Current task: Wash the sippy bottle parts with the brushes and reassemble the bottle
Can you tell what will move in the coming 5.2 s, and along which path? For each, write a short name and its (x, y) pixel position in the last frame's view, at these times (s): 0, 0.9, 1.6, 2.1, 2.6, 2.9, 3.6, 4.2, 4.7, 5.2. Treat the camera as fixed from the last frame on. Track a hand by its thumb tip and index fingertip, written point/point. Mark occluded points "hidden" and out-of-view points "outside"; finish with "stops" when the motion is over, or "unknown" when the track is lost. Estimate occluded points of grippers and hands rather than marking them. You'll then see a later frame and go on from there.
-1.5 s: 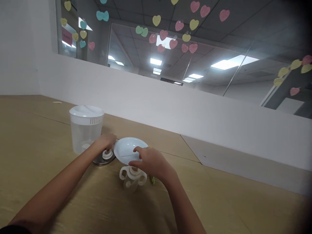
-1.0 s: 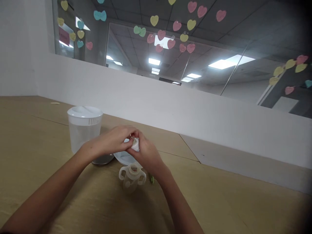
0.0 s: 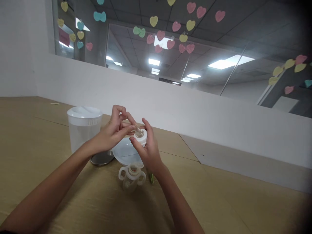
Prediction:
white screw collar ring: (140, 136) (146, 146) (135, 168) (133, 171) (131, 170) (131, 167) (134, 168) stops
clear silicone nipple: (139, 133) (144, 143) (137, 162) hidden hidden hidden (134, 164) (134, 164) hidden hidden
clear dome cap: hidden hidden (110, 144) (110, 144) (110, 144) (110, 144) (109, 145) (108, 145) (127, 150) (135, 161)
left hand: (135, 127)/(126, 118) (132, 146)/(131, 135) (132, 178)/(132, 160) (130, 178)/(130, 157) (132, 179)/(131, 152) (132, 179)/(131, 149) (111, 145)/(115, 138) (108, 145)/(110, 141) (122, 157)/(120, 148) (132, 177)/(133, 153)
right hand: (132, 138)/(142, 118) (141, 148)/(141, 144) (140, 167)/(133, 162) (127, 160)/(137, 160) (131, 166)/(132, 160) (133, 175)/(129, 161) (131, 160)/(135, 149) (135, 157)/(137, 150) (129, 160)/(124, 138) (138, 171)/(129, 157)

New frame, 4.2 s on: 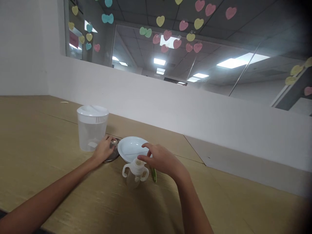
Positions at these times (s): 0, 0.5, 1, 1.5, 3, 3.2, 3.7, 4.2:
clear dome cap: (114, 143) (132, 147) (140, 159) stops
left hand: (114, 143)/(115, 139) (128, 155)/(126, 145) (136, 174)/(137, 152) (137, 174)/(139, 163) (137, 174)/(140, 165) (137, 174)/(140, 165) (137, 173)/(139, 162) (137, 178)/(138, 162)
right hand: (139, 155)/(142, 148) (135, 157)/(130, 136) (142, 169)/(134, 155) (143, 171)/(135, 156) (142, 171)/(135, 158) (142, 172)/(136, 158) (142, 171)/(135, 155) (137, 165)/(134, 155)

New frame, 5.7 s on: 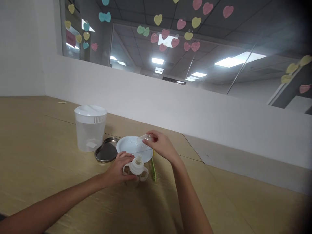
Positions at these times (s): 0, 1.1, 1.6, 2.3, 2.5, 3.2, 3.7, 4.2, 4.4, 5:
white screw collar ring: (137, 164) (136, 168) (138, 165) (146, 150) (149, 141) (138, 146) (140, 147) (150, 142) (148, 143) (124, 153)
clear silicone nipple: (138, 159) hidden hidden (149, 144) (153, 137) (141, 143) (143, 144) (154, 141) (151, 141) (129, 150)
clear dome cap: (147, 138) hidden hidden (135, 146) (135, 146) hidden hidden hidden hidden hidden
translucent bottle straw: hidden hidden hidden (140, 159) (140, 157) (135, 153) (132, 151) (136, 151) (136, 155) hidden
left hand: (137, 180)/(138, 161) (135, 176)/(138, 163) (137, 177)/(138, 160) (136, 178)/(138, 157) (136, 178)/(138, 156) (128, 157)/(132, 150) (129, 157)/(134, 153) (128, 158)/(133, 156) (128, 157)/(133, 154) (126, 156)/(127, 144)
right hand: (144, 141)/(145, 136) (130, 165)/(135, 161) (137, 157)/(142, 159) (151, 144)/(148, 140) (155, 135)/(154, 131) (141, 139)/(143, 142) (143, 140)/(144, 144) (154, 136)/(155, 140) (151, 137)/(153, 140) (128, 153)/(126, 149)

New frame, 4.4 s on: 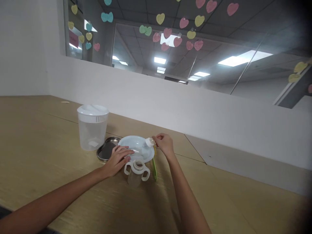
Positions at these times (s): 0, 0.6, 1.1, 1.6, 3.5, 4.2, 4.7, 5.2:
white screw collar ring: (149, 142) (125, 152) (125, 152) (124, 148) (131, 154) stops
clear silicone nipple: (153, 140) (130, 149) (130, 147) hidden hidden hidden hidden hidden
clear pitcher with white lid: (93, 127) (93, 127) (93, 127) (93, 127) hidden (115, 127) (117, 129) (118, 129)
left hand: (129, 156)/(135, 153) (128, 155)/(129, 143) (128, 155)/(128, 143) (127, 150)/(127, 144) unknown
right hand: (153, 137)/(155, 140) (130, 152)/(128, 148) (131, 146)/(130, 146) (147, 149)/(147, 148) (169, 157)/(166, 163) (166, 162)/(162, 168) stops

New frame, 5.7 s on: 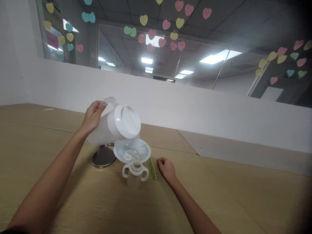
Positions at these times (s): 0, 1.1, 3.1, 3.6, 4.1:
clear pitcher with white lid: (114, 125) (118, 138) hidden hidden (85, 133)
left hand: (105, 105)/(107, 106) (118, 113)/(121, 110) unknown

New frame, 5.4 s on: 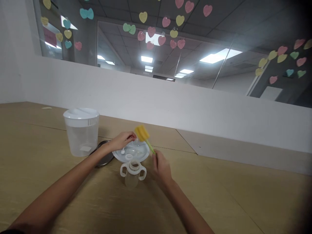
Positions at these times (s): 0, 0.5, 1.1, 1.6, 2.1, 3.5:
translucent bottle straw: (125, 148) (133, 132) (130, 131) (125, 129) (105, 140) hidden
left hand: (134, 138)/(135, 140) (134, 131)/(135, 130) (131, 131)/(132, 131) (129, 130)/(129, 129) (108, 137)/(109, 138) (130, 125)/(131, 121)

